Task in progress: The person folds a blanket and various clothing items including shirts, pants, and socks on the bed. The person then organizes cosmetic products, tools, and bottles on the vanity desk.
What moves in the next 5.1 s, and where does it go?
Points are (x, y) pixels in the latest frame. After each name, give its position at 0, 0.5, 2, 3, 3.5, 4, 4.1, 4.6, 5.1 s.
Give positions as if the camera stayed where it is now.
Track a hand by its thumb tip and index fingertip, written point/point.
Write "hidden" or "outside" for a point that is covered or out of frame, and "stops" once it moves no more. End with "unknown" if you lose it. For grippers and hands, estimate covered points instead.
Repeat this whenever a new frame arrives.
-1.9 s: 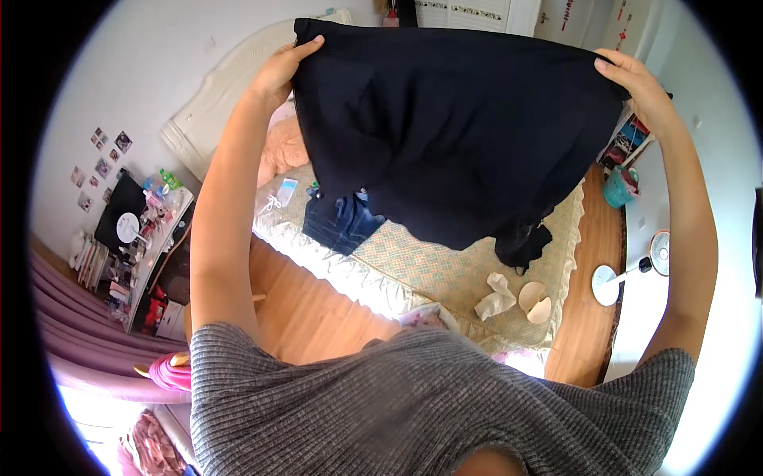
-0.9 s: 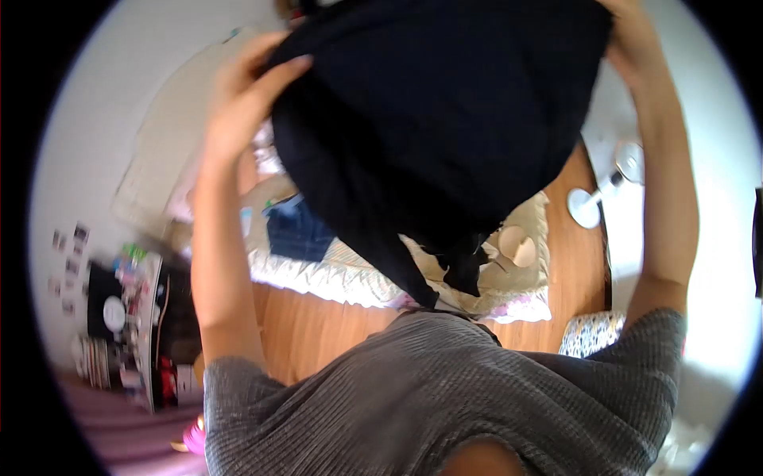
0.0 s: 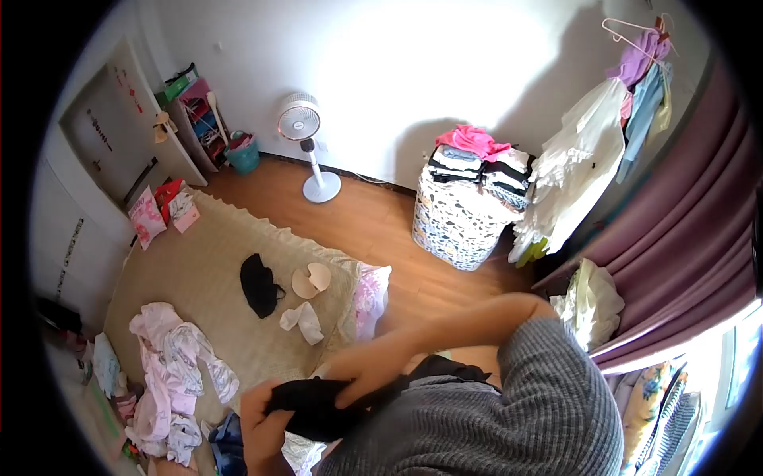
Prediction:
black long-sleeved shirt: (324, 408) (459, 309) (536, 294) (629, 219) (628, 176) (608, 165) (608, 167) (604, 185) hidden
left hand: (288, 410)/(288, 391) (453, 326)/(449, 317) (540, 286)/(534, 284) (613, 223)/(611, 224) (624, 165)/(619, 166) (600, 153)/(592, 143) (602, 169)/(596, 159) (523, 266)/(515, 265) (477, 336)/(478, 341)
right hand: (343, 408)/(346, 402) (470, 299)/(464, 309) (539, 304)/(531, 292) (637, 205)/(637, 198) (631, 142)/(629, 141) (615, 131)/(619, 132) (616, 134)/(620, 136) (607, 172)/(611, 165) (541, 299)/(538, 299)

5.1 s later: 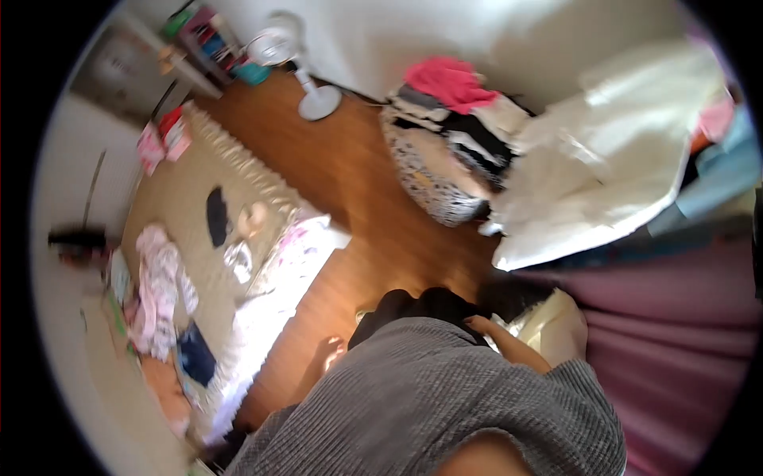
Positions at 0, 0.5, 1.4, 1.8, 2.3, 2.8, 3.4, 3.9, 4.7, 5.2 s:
black camisole with thin straps: (217, 215) (217, 215) (217, 215) (217, 215) (214, 219) (211, 214) (276, 147) (269, 158) (197, 297) (191, 322)
left hand: (343, 341)/(343, 346) (301, 345)/(304, 343) (272, 377)/(278, 378) (248, 352)/(253, 352) (249, 350)/(253, 351) (236, 337)/(238, 335) (261, 354)/(263, 354) (246, 341)/(249, 339) (221, 342)/(222, 331) (203, 384)/(199, 374)
right hand: (465, 322)/(465, 317) (412, 290)/(413, 289) (239, 261)/(240, 257) (213, 245)/(220, 237) (206, 213)/(211, 216) (196, 187)/(195, 196) (262, 129)/(261, 128) (245, 137)/(244, 135) (142, 295)/(138, 295) (143, 322)/(139, 322)

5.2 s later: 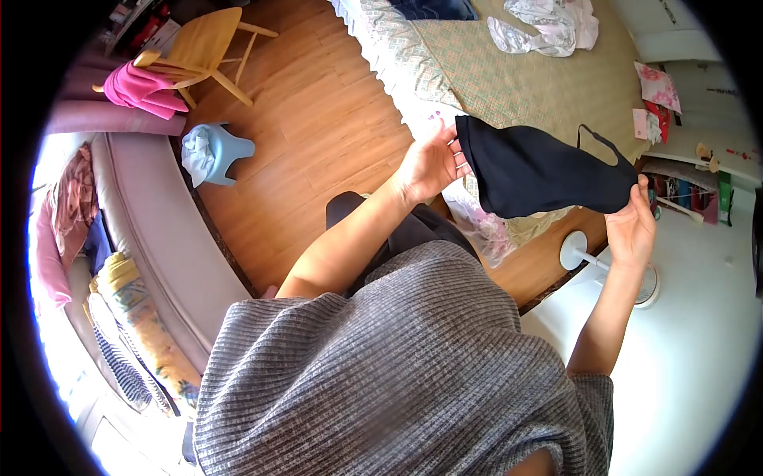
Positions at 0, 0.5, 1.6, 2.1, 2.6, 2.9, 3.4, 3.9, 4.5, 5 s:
black camisole with thin straps: (542, 170) (539, 172) (510, 190) (483, 183) (469, 183) (486, 162) (597, 183) (506, 225) (540, 183) (585, 179)
left hand: (444, 121)/(469, 129) (471, 104)/(475, 108) (482, 162)/(482, 153) (424, 130)/(433, 120) (412, 138)/(422, 130) (412, 118)/(423, 106) (576, 282)/(619, 248) (458, 177)/(511, 209) (507, 149)/(517, 132) (509, 91)/(518, 93)
right hand: (638, 190)/(643, 177) (641, 215)/(648, 208) (564, 203)/(564, 183) (556, 238)/(560, 233) (540, 233)/(540, 224) (565, 213)/(559, 212) (652, 293)/(659, 252) (586, 249)/(559, 212) (630, 254)/(599, 214) (644, 249)/(639, 224)

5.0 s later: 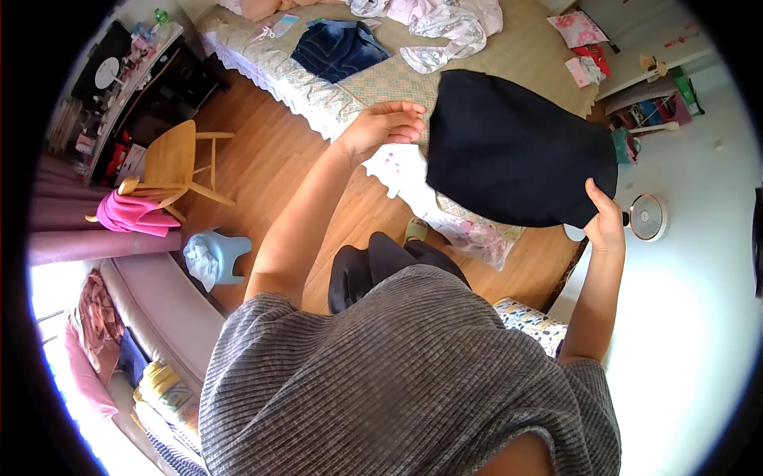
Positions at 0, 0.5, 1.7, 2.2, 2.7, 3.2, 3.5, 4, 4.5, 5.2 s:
black camisole with thin straps: (519, 151) (531, 193) (501, 187) (497, 211) (491, 212) (485, 203) (459, 214) (451, 213) (411, 175) (462, 211)
left hand: (411, 116)/(421, 113) (443, 144)/(459, 162) (411, 152)/(416, 145) (502, 201)/(500, 165) (489, 189)/(483, 181) (336, 244)/(321, 230) (397, 228)/(401, 192) (405, 198)/(408, 187) (426, 196)/(416, 169) (433, 216)/(425, 196)
right hand: (592, 180)/(578, 161) (602, 187)/(582, 171) (568, 194)/(552, 176) (536, 204)/(523, 187) (524, 204)/(511, 189) (526, 216)/(513, 196) (520, 215)/(502, 195) (505, 205)/(502, 189) (475, 211)/(490, 190) (490, 198)/(488, 188)

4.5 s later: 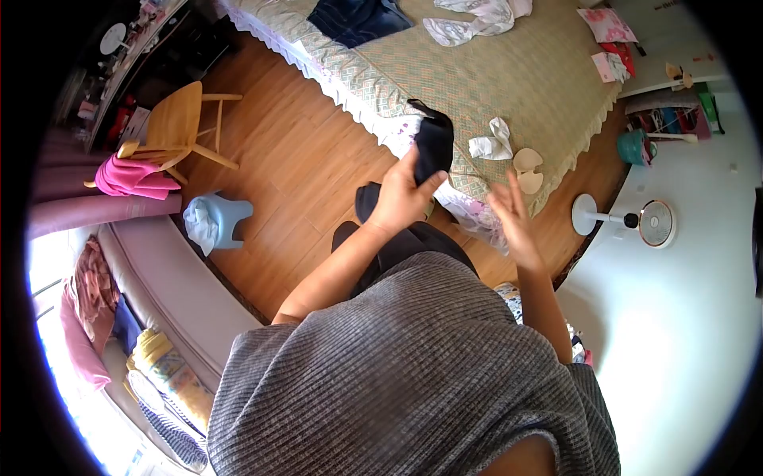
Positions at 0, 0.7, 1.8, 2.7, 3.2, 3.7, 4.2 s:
black camisole with thin straps: (429, 149) (479, 194) (456, 186) (452, 178) (495, 196) (473, 207) (528, 181)
left hand: (444, 173)/(435, 143) (449, 195)/(443, 173) (458, 188)/(453, 167) (489, 262)/(511, 231) (430, 157)/(430, 162) (471, 207)/(465, 194) (510, 187)/(503, 176)
right hand: (493, 194)/(509, 174) (512, 183)/(510, 171) (463, 196)/(470, 192) (513, 187)/(492, 164) (503, 200)/(503, 167) (512, 197)/(488, 192) (549, 196)/(545, 184)

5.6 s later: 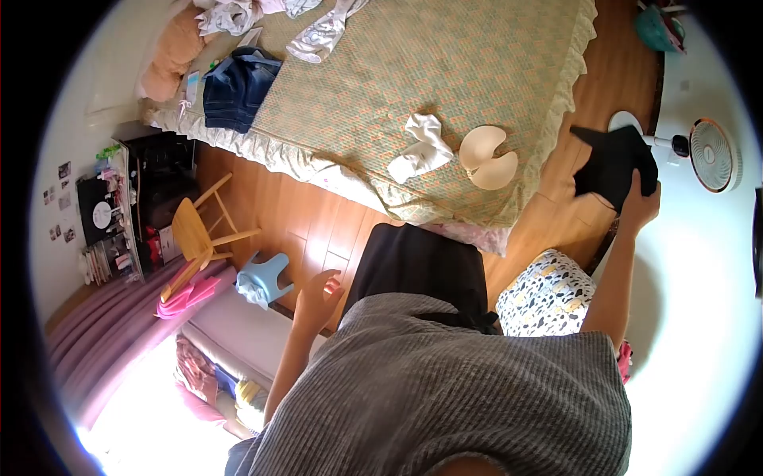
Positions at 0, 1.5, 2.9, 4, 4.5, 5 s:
black camisole with thin straps: (615, 165) (525, 79) stops
white socks: (421, 149) (413, 148) (472, 270) (319, 323) (315, 329) (314, 328)
left hand: (341, 289)/(338, 274) (349, 328)/(343, 312) (322, 333)/(321, 318) (305, 329)/(298, 316) (303, 344)/(303, 337) (294, 344)/(292, 341)
right hand: (638, 169)/(647, 176) (438, 145)/(440, 140) (474, 267)/(477, 266) (344, 333)/(334, 327) (330, 318)/(323, 316) (336, 306)/(339, 314)

